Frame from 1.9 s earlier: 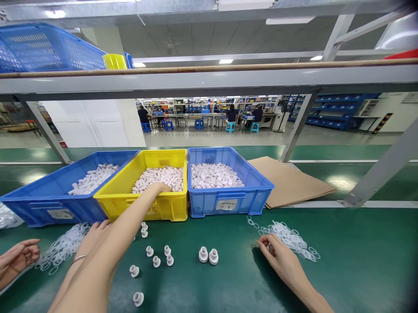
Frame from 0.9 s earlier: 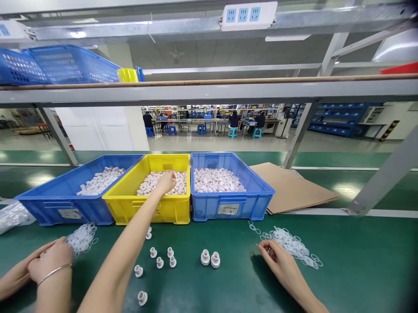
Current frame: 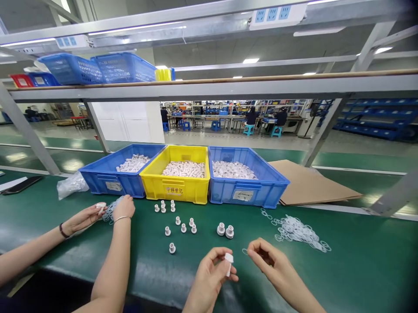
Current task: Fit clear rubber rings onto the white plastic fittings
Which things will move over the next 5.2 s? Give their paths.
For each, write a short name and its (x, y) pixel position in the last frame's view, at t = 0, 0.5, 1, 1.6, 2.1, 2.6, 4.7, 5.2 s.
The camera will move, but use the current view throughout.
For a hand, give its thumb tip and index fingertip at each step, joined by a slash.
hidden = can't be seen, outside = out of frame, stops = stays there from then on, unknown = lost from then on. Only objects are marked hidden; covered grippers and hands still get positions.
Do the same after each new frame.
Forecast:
white plastic fitting: (229, 263) (246, 280) (243, 279) (251, 282) (221, 253) (158, 225) hidden (159, 225)
pair of large white fittings: (225, 230) (225, 230) (225, 230) (225, 230) (225, 230) (225, 230) outside outside
clear rubber ring: (245, 251) (248, 276) (244, 275) (253, 278) (225, 252) hidden hidden hidden
left hand: (229, 259)/(232, 255) (250, 281)/(249, 275) (243, 275)/(242, 277) (248, 284)/(244, 283) (218, 253)/(217, 252) (155, 223)/(159, 216) unknown
right hand: (250, 249)/(252, 261) (252, 272)/(254, 285) (257, 276)/(259, 289) (254, 278)/(251, 284) (258, 277)/(256, 285) unknown

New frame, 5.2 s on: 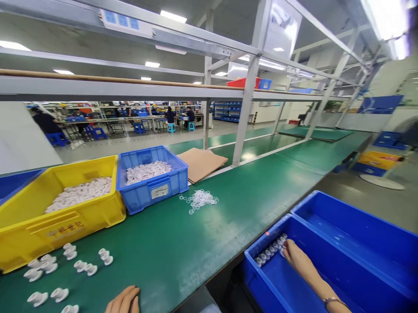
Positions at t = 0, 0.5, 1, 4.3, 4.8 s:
right hand: (285, 249)/(285, 251) (270, 211)/(266, 216) (194, 202)/(202, 222) (27, 164)/(29, 173) unknown

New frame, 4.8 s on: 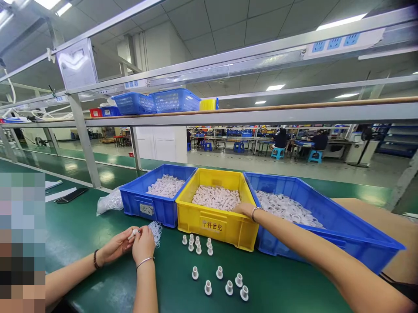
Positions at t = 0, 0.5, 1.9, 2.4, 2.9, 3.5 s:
white plastic fitting: hidden (238, 206) hidden hidden hidden outside
left hand: (134, 229)/(139, 233) (126, 235)/(131, 231) unknown

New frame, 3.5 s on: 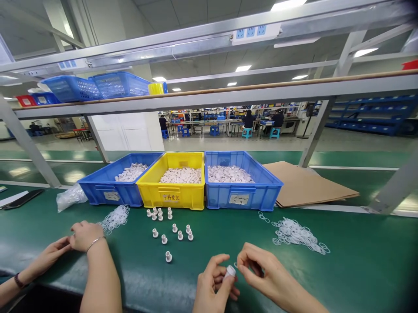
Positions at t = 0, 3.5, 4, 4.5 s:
white plastic fitting: (230, 274) hidden hidden (155, 245)
white plastic fitting: hidden hidden (203, 169) (232, 267)

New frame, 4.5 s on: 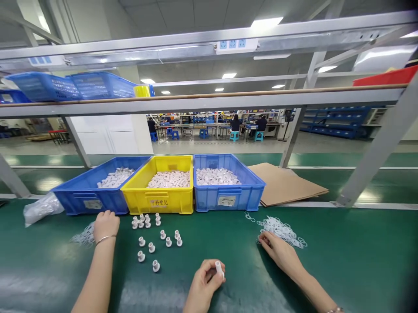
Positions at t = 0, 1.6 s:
white plastic fitting: (219, 270) (218, 281)
clear rubber ring: (259, 240) (220, 275)
left hand: (219, 262)/(220, 263) (213, 276)/(218, 276)
right hand: (261, 239)/(263, 245) (223, 272)/(222, 279)

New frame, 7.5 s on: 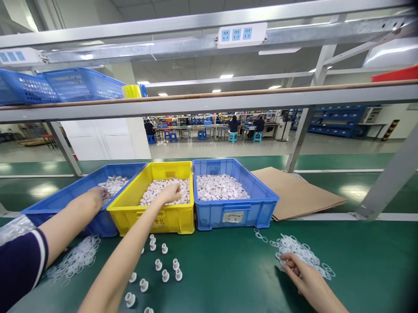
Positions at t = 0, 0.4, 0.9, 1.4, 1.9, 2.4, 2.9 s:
white plastic fitting: (179, 190) (200, 281) outside outside outside outside outside
clear rubber ring: hidden (271, 255) (226, 305) outside outside outside outside
left hand: (185, 187)/(182, 188) (205, 279)/(203, 281) outside/(212, 306) outside outside outside outside
right hand: (282, 267)/(281, 264) (271, 258)/(274, 263) (226, 299)/(229, 308) outside (254, 263)/(254, 270) outside outside

